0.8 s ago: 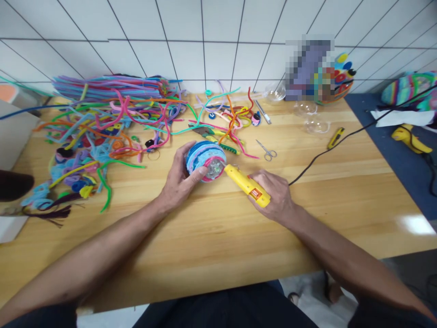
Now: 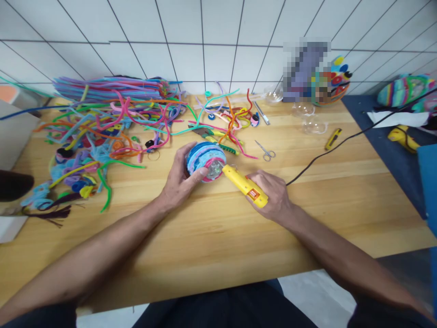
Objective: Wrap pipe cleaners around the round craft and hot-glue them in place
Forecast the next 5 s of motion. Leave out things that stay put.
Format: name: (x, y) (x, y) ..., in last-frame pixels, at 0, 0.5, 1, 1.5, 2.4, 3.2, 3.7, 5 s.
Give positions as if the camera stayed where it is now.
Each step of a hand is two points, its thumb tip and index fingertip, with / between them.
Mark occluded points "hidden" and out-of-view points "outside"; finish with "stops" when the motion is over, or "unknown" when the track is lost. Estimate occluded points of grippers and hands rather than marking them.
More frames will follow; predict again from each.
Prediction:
yellow hot glue gun: (247, 187) (246, 187) (247, 187) (249, 186) (281, 137) (274, 139) stops
left hand: (205, 171)/(195, 145) (206, 172)/(196, 145) (206, 172)/(196, 145) (206, 171)/(196, 145) (210, 173)/(199, 146) (216, 177)/(203, 147) (212, 181)/(204, 146) (215, 176)/(201, 149)
right hand: (243, 187)/(241, 186) (243, 186)/(241, 186) (243, 186)/(241, 185) (246, 185)/(243, 184) (274, 143)/(278, 143) (222, 164)/(224, 168) (222, 164)/(226, 168) (221, 167)/(226, 173)

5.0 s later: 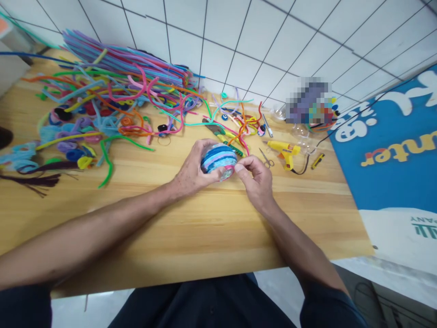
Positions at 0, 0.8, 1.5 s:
right hand: (236, 164)/(238, 171) (232, 168)/(233, 176) (227, 168)/(240, 169)

